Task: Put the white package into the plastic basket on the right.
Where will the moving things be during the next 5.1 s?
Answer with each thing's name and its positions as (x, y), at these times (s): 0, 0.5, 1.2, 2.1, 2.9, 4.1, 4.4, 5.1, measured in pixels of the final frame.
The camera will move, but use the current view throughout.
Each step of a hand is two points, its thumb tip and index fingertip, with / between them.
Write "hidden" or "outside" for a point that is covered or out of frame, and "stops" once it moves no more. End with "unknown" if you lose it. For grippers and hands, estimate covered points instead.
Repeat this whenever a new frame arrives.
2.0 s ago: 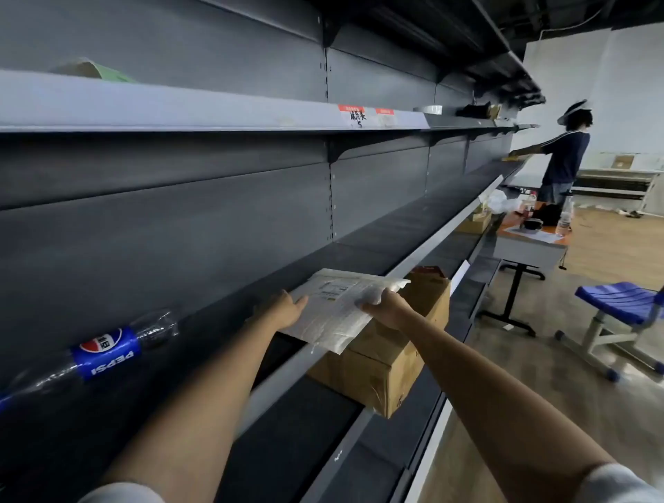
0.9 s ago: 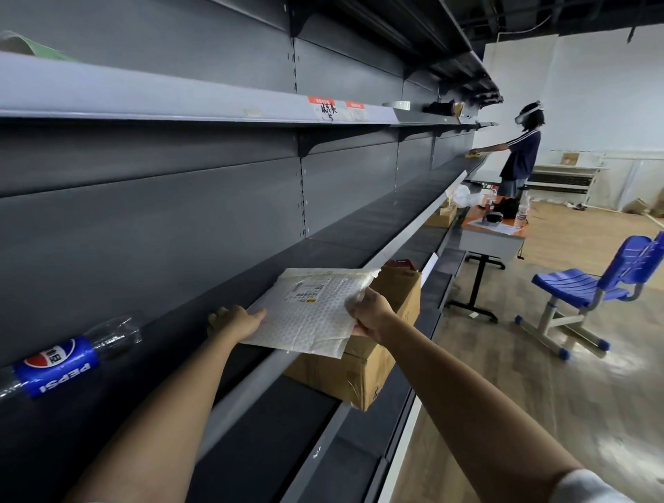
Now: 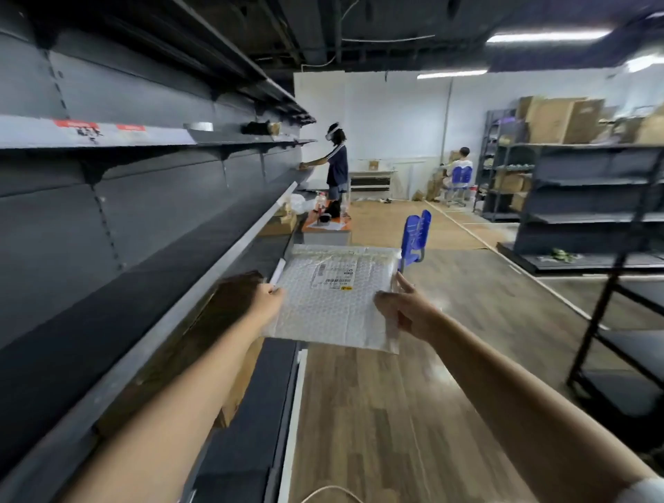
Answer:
white bubble mailer with yellow-marked label: (334, 296) outside outside hidden outside outside outside outside
left hand: (283, 289)/(274, 296) (627, 331)/(637, 345) outside outside outside outside outside outside
right hand: (373, 302)/(376, 274) outside unknown

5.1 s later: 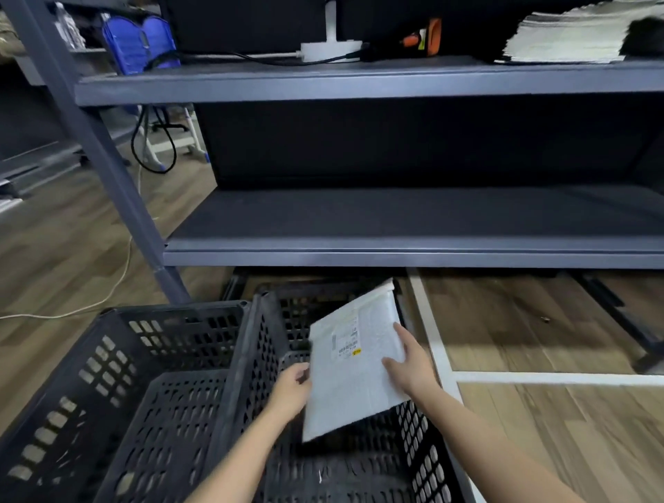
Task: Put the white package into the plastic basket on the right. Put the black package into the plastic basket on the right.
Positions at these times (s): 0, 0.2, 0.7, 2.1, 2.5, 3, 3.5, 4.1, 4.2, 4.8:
white bubble mailer with yellow-marked label: (353, 360) (364, 370) (366, 374) (374, 385) stops
small black package with white label: outside outside outside outside outside outside outside outside outside (349, 317)
left hand: (311, 384)/(312, 370) (323, 378)/(320, 367) (327, 370)/(325, 358) unknown
right hand: (387, 358)/(395, 323) (383, 366)/(390, 330) (395, 376)/(382, 334) unknown

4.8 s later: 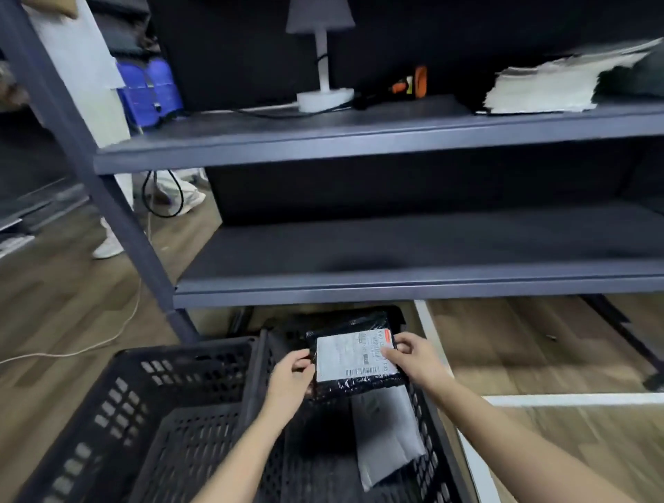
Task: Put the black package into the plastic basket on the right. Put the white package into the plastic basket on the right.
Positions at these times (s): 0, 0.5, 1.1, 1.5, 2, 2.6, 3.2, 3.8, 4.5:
small black package with white label: (355, 360) (355, 378) (340, 395) (341, 362) stops
left hand: (307, 369)/(305, 357) (312, 394)/(319, 389) (299, 387)/(305, 386) (295, 354)/(305, 356) outside unknown
right hand: (382, 352)/(384, 352) (374, 375)/(371, 363) (364, 393)/(360, 372) (354, 328)/(353, 323) outside unknown

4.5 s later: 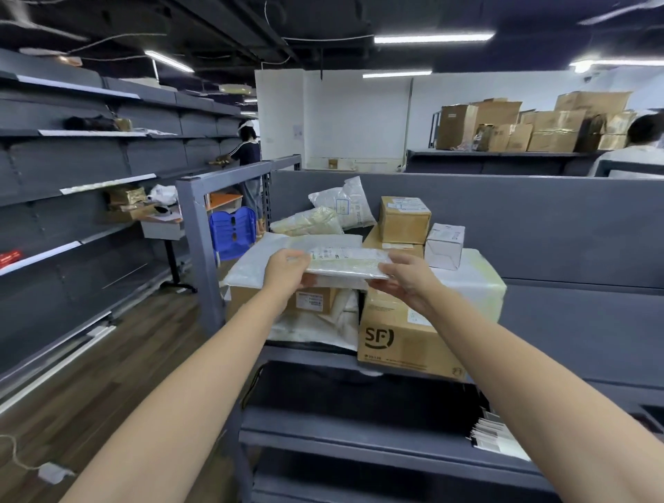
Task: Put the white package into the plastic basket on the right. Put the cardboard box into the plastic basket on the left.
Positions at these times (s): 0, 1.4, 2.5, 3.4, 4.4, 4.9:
small white plastic mailer: (344, 263) outside outside outside stops
left hand: (308, 256)/(300, 252) outside outside outside (381, 306)/(380, 306) (382, 309)/(377, 307)
right hand: (377, 271)/(377, 263) outside outside outside (475, 309)/(475, 306) (459, 314)/(468, 304)

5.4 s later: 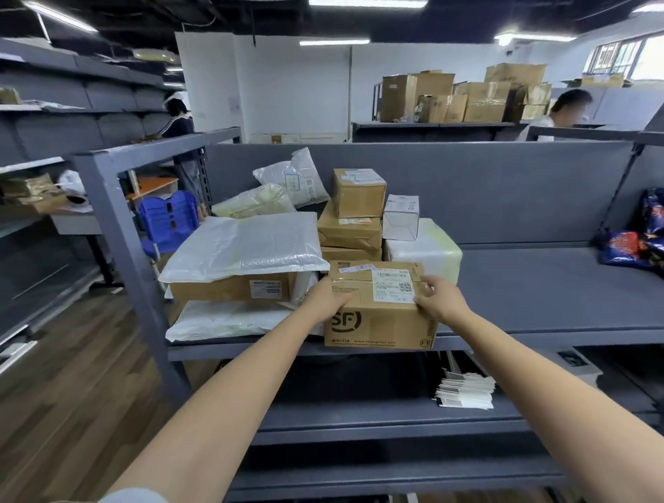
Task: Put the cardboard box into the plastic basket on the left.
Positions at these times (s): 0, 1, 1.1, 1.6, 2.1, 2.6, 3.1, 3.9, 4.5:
SF cardboard box: (380, 305) (388, 328) (390, 340) outside outside outside outside outside outside
left hand: (352, 296)/(347, 285) (352, 330)/(336, 303) (347, 338)/(330, 309) (312, 484)/(281, 455) outside outside outside outside outside
right hand: (418, 294)/(422, 272) (433, 332)/(432, 305) (435, 342)/(431, 310) (425, 467)/(427, 419) outside outside outside outside outside

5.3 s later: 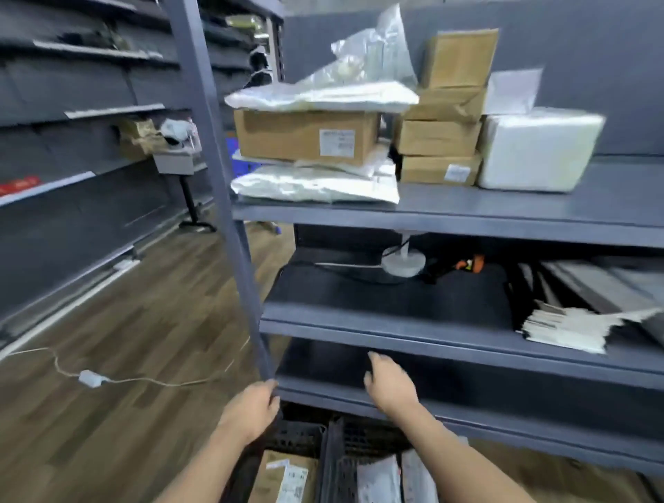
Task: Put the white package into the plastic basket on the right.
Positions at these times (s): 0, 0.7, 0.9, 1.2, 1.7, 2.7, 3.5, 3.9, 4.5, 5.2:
large white padded mailer: (322, 97) (322, 97) (322, 97) (322, 97) (332, 86) (476, 4) (456, 451) (418, 488) (386, 502) (408, 498)
left hand: (277, 395)/(279, 381) (323, 119)/(337, 127) (327, 45)/(324, 49) (309, 27)/(280, 24) (263, 57)/(247, 67) outside (451, 338)/(434, 318) (414, 432)/(402, 405) (380, 490)/(367, 460) (406, 494)/(401, 479)
right hand: (368, 369)/(370, 352) (516, 127)/(504, 120) (510, 78)/(505, 84) (439, 50)/(451, 19) (390, 71)/(384, 50) outside (542, 443)/(524, 425) (451, 492)/(445, 480) outside/(413, 498) (425, 502)/(430, 465)

